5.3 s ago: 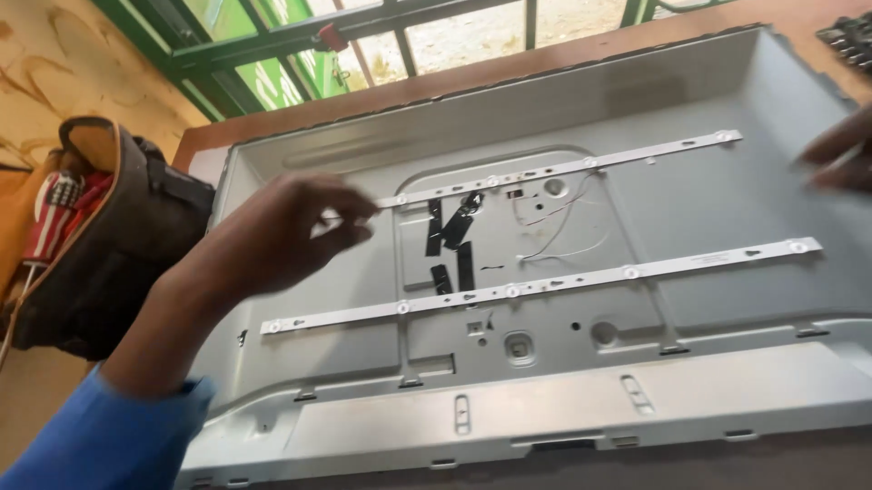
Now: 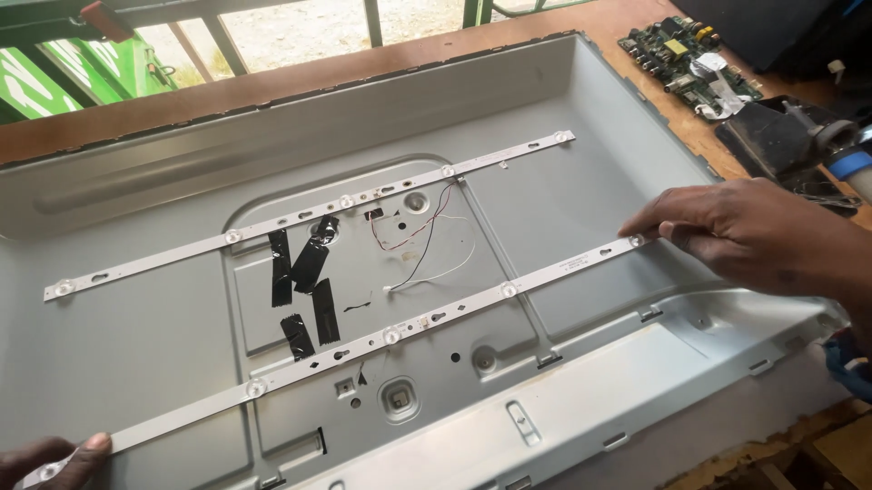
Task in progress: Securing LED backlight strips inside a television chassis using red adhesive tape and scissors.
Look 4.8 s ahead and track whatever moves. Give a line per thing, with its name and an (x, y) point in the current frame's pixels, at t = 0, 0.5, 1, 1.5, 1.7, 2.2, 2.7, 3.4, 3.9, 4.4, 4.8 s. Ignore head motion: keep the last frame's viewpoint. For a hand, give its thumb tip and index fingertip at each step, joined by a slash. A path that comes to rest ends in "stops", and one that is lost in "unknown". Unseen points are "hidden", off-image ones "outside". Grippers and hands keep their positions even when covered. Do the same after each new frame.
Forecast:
red-handled scissors: hidden hidden hidden hidden hidden hidden outside outside (31, 487) outside outside
white LED backlight strip: (395, 333) (400, 336) (382, 350) outside stops
right hand: (675, 238)/(625, 242) (648, 263)/(608, 262) unknown

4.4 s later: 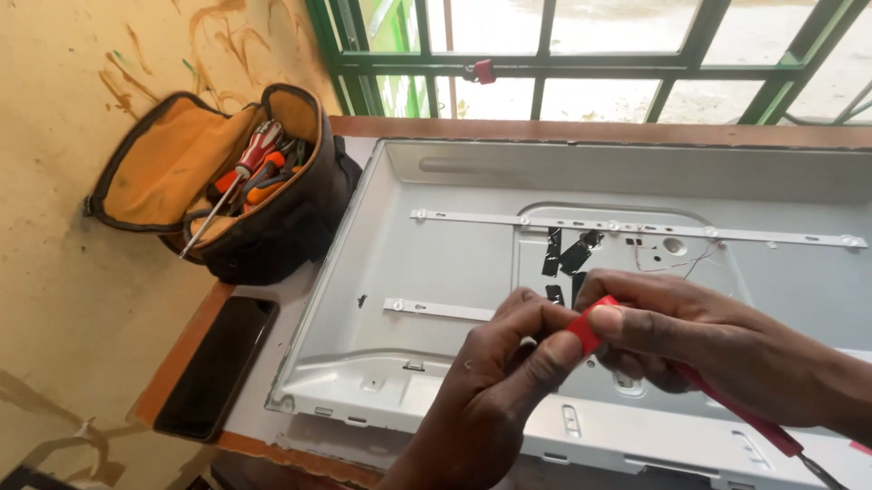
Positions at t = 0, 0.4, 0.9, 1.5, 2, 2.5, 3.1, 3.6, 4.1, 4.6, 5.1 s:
red tape roll: (589, 328) (577, 323) (542, 306) (550, 316) (542, 317) (544, 321) (549, 318) (551, 312) (565, 323) (505, 383) (461, 357)
red-handled scissors: (763, 427) (732, 415) (660, 354) (663, 365) (663, 376) (649, 384) (666, 385) (672, 382) (659, 383) (673, 370) (671, 311)
left hand: (574, 332)/(597, 362) (579, 364)/(571, 365) (548, 338)/(553, 327) (557, 336)/(557, 336) (544, 346)/(546, 339) (549, 350)/(547, 346) (554, 343)/(550, 344) (564, 338)/(556, 335) (572, 351)/(553, 353) (556, 381)/(489, 407) (452, 315)/(469, 330)
right hand: (591, 317)/(613, 365) (605, 324)/(594, 307) (578, 333)/(582, 317) (589, 340)/(595, 335) (578, 333)/(574, 313) (582, 337)/(590, 338) (588, 345)/(601, 339) (591, 323)/(592, 322) (609, 337)/(613, 344) (604, 341)/(636, 359) (654, 181)/(646, 192)

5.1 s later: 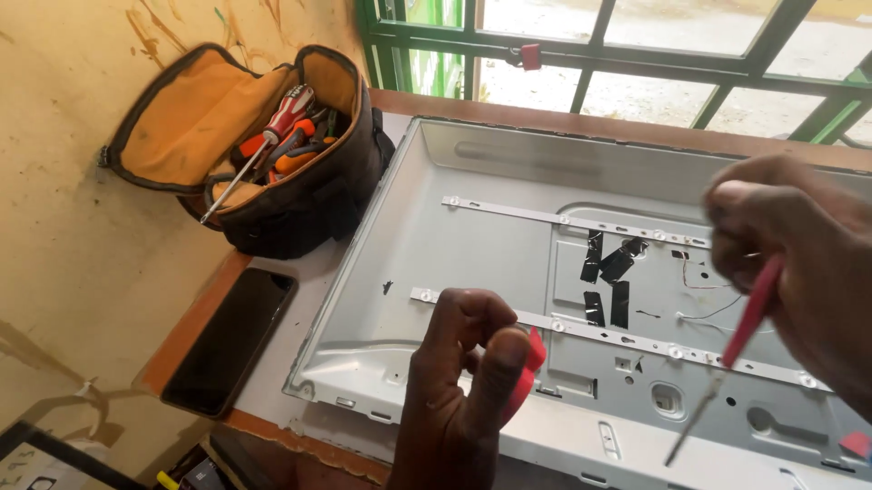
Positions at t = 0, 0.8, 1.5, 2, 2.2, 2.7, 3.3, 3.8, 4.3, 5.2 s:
red tape roll: (515, 377) (457, 332) (458, 327) (478, 275) (498, 290) (481, 288) (469, 247) (449, 283) (478, 272) (424, 227)
red-handled scissors: (736, 343) (591, 240) (533, 320) (513, 297) (514, 312) (516, 349) (512, 281) (564, 263) (568, 284) (579, 248)
left hand: (514, 332)/(519, 345) (427, 304)/(465, 264) (384, 305)/(464, 245) (432, 247)/(494, 209) (464, 259)/(532, 229) (501, 261)/(548, 232) (489, 216)/(510, 180) (471, 278)/(472, 202) (510, 272)/(490, 182) (456, 233)/(467, 152)
right hand: (735, 198)/(721, 209) (638, 257)/(645, 242) (596, 383)/(593, 400) (519, 366)/(496, 369) (516, 372)/(520, 391) (478, 360)/(481, 313) (479, 325)/(468, 278) (570, 304)/(551, 268) (604, 330)/(566, 276) (595, 275)/(594, 261)

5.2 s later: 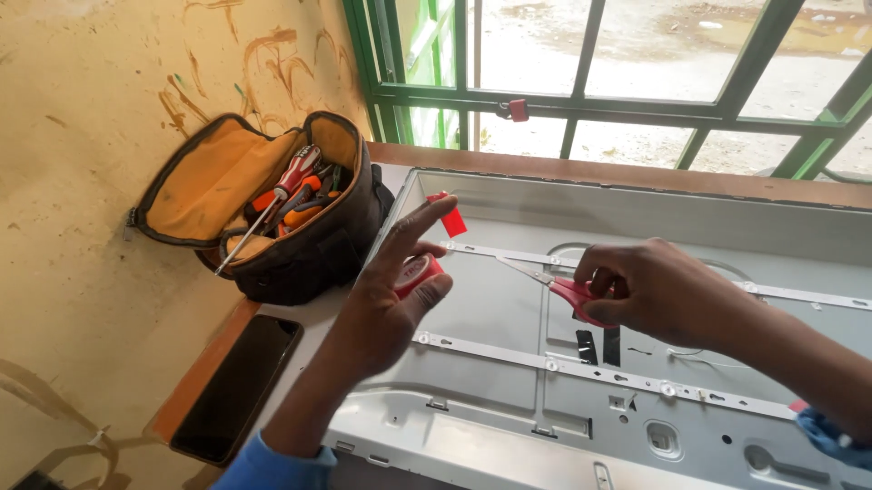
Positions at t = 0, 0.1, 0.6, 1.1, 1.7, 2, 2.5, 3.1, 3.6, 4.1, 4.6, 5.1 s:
red tape roll: (416, 275) (416, 273) (444, 300) (449, 292) hidden hidden hidden hidden (410, 293) stops
cut piece of red tape: (451, 218) (456, 221) (487, 252) (492, 237) (509, 215) (474, 269) (462, 279) (458, 277) (472, 330) (468, 344) (470, 360) (457, 354)
left hand: (446, 279)/(453, 207) (448, 280)/(455, 206) (463, 313)/(483, 226) (465, 311)/(484, 216) (431, 299)/(468, 238) (456, 271)/(478, 247) (455, 282)/(460, 269) (416, 293)/(423, 281) (452, 387)/(442, 341) (459, 400)/(441, 346) (460, 407)/(446, 346) (458, 411)/(444, 346)
right hand: (582, 313)/(581, 300) (581, 308)/(575, 288) (588, 290)/(596, 296) (500, 235)/(493, 246) (513, 213)/(509, 225) (485, 268)/(486, 281) (475, 285)/(480, 293) (471, 282)/(482, 288) (472, 334)/(491, 337) (471, 346)/(491, 351) (468, 369)/(488, 359) (463, 362)/(475, 346)

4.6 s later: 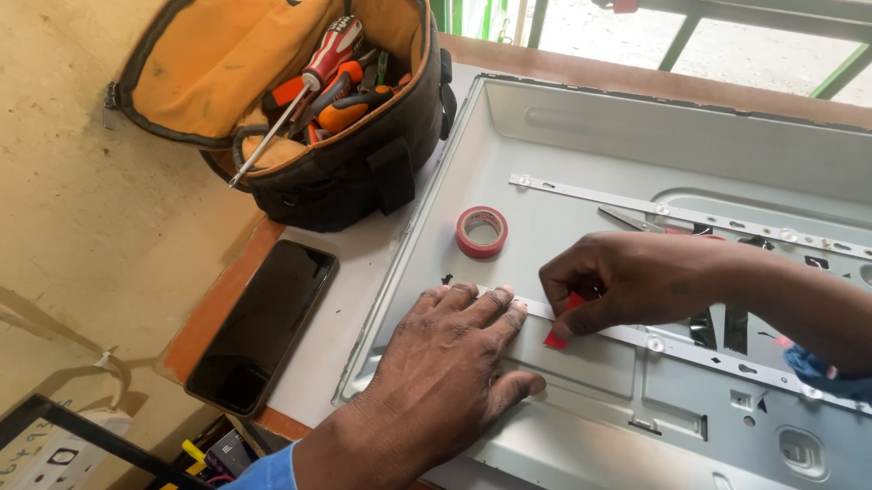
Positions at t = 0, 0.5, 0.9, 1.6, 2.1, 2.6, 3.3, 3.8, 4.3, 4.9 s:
red-handled scissors: (661, 229) (661, 229) (661, 229) (661, 229) (661, 229) (661, 229) (661, 229) (661, 229) (661, 229) (698, 240)
cut piece of red tape: (561, 327) (542, 316) (541, 316) (546, 303) (541, 311) (545, 304) (546, 305) (547, 300) (553, 303) (553, 303)
left hand: (544, 382)/(524, 303) (544, 389)/(522, 302) (545, 391)/(520, 301) (544, 397)/(542, 309) (526, 388)/(541, 330) (513, 394)/(541, 326) (500, 396)/(527, 313) (509, 393)/(542, 317) (506, 386)/(536, 317) (507, 291)/(511, 258)
right hand: (553, 335)/(582, 326) (546, 325)/(568, 308) (549, 319)/(570, 302) (541, 320)/(570, 300) (538, 310)/(577, 288) (545, 295)/(594, 267) (557, 298)/(597, 278) (542, 284)/(588, 276) (620, 276)/(629, 264) (679, 257)/(681, 254)

